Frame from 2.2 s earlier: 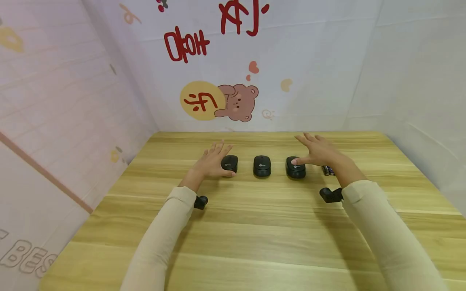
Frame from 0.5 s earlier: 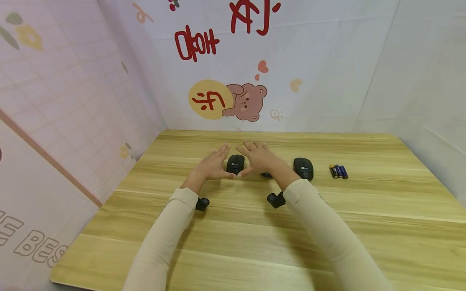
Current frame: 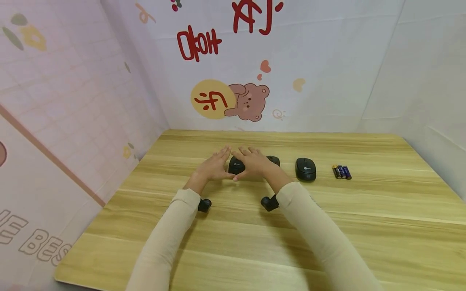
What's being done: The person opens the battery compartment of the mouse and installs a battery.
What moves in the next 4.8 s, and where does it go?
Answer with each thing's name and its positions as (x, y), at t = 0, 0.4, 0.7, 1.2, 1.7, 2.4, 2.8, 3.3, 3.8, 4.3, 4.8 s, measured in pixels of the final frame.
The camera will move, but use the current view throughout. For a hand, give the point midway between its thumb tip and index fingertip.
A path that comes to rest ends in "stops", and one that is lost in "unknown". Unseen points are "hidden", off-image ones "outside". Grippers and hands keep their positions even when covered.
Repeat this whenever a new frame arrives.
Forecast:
black wireless mouse: (237, 166) (237, 166) (236, 167) (236, 166) (236, 166) (242, 160) (251, 163) (262, 170) (270, 173) (271, 178) (271, 180)
left hand: (234, 163) (235, 164) (236, 166) (236, 167) (236, 165) (240, 159) (250, 159) (261, 163) (269, 164) (271, 166) (272, 170)
right hand: (233, 165) (232, 169) (232, 171) (234, 169) (235, 164) (243, 152) (251, 150) (262, 152) (270, 155) (272, 166) (271, 169)

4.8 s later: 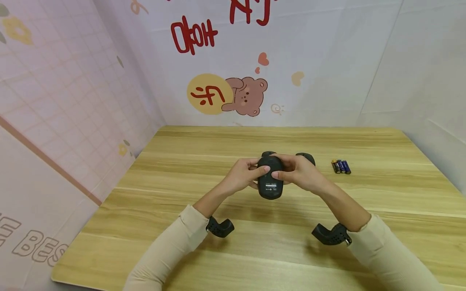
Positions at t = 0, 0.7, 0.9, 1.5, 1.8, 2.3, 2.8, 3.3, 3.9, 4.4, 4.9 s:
black wireless mouse: (270, 178) (270, 176) (270, 175) (270, 177) (271, 178) (271, 179) (273, 179) (271, 179) (265, 178) (264, 179) (257, 182)
black battery cover: (271, 162) (272, 157) (272, 156) (272, 155) (273, 154) (275, 153) (277, 151) (275, 150) (264, 148) (260, 137) (248, 132)
left hand: (271, 166) (270, 165) (270, 165) (270, 167) (271, 167) (272, 167) (274, 167) (272, 167) (265, 166) (264, 168) (257, 171)
right hand: (270, 166) (271, 164) (271, 164) (271, 162) (272, 161) (273, 162) (275, 161) (273, 160) (270, 159) (265, 148) (252, 141)

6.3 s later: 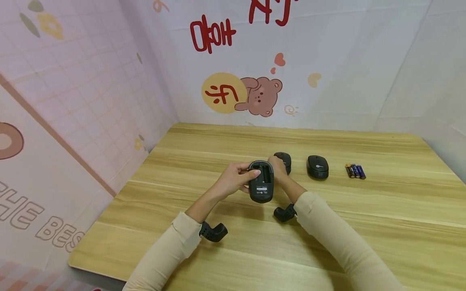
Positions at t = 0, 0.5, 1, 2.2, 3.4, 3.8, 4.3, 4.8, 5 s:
black wireless mouse: (261, 182) (262, 181) (264, 181) (272, 184) (273, 185) stops
black and gold battery: (349, 171) (349, 171) (349, 171) (349, 171) (348, 170) (344, 164) (341, 162) (331, 160) (327, 159)
left hand: (261, 171) (262, 171) (264, 171) (273, 174) stops

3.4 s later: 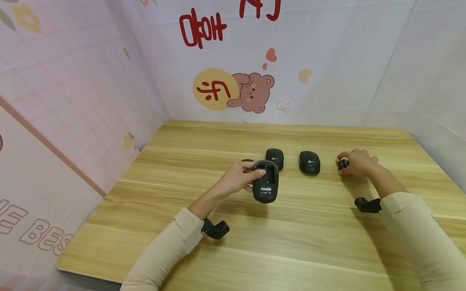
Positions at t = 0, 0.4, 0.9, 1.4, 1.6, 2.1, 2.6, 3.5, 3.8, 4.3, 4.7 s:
black and gold battery: (339, 165) (336, 160) (333, 158) (323, 156) (319, 155) (306, 155) (288, 156) (281, 163) (279, 167) (279, 172) (277, 172)
right hand: (339, 165) (335, 162) (333, 161) (323, 154) (319, 153) (306, 151) (289, 152) (280, 162) (280, 166) (278, 170) (277, 170)

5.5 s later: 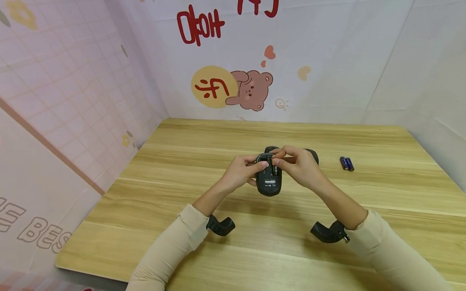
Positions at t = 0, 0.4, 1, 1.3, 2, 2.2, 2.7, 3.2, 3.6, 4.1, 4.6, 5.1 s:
black wireless mouse: (269, 175) (268, 176) (269, 176) (269, 175) (269, 175) (269, 175) (266, 177) (257, 169) (244, 160) (227, 158) (225, 160) (226, 161)
black and gold battery: (275, 167) (274, 168) (275, 168) (276, 167) (275, 168) (275, 168) (272, 169) (263, 161) (249, 152) (232, 151) (230, 156) (230, 156)
left hand: (269, 162) (268, 163) (269, 162) (270, 162) (269, 161) (269, 161) (268, 164) (256, 155) (241, 147) (224, 145) (223, 148) (223, 151)
right hand: (275, 162) (274, 164) (275, 163) (275, 163) (275, 165) (275, 165) (273, 165) (280, 155) (282, 165) (285, 166) stops

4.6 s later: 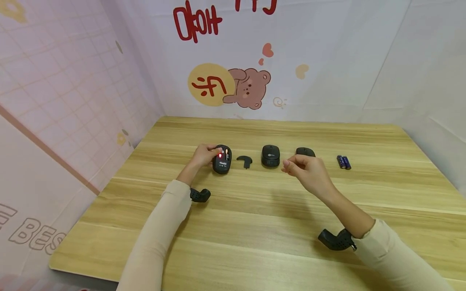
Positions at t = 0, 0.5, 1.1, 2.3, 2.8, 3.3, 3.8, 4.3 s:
left hand: (220, 147) (221, 149) (219, 149) (271, 151) (270, 156) (268, 157) (270, 149) (274, 144)
right hand: (284, 165) (285, 166) (289, 160) (272, 156) (273, 160) (274, 157) (275, 150) (281, 144)

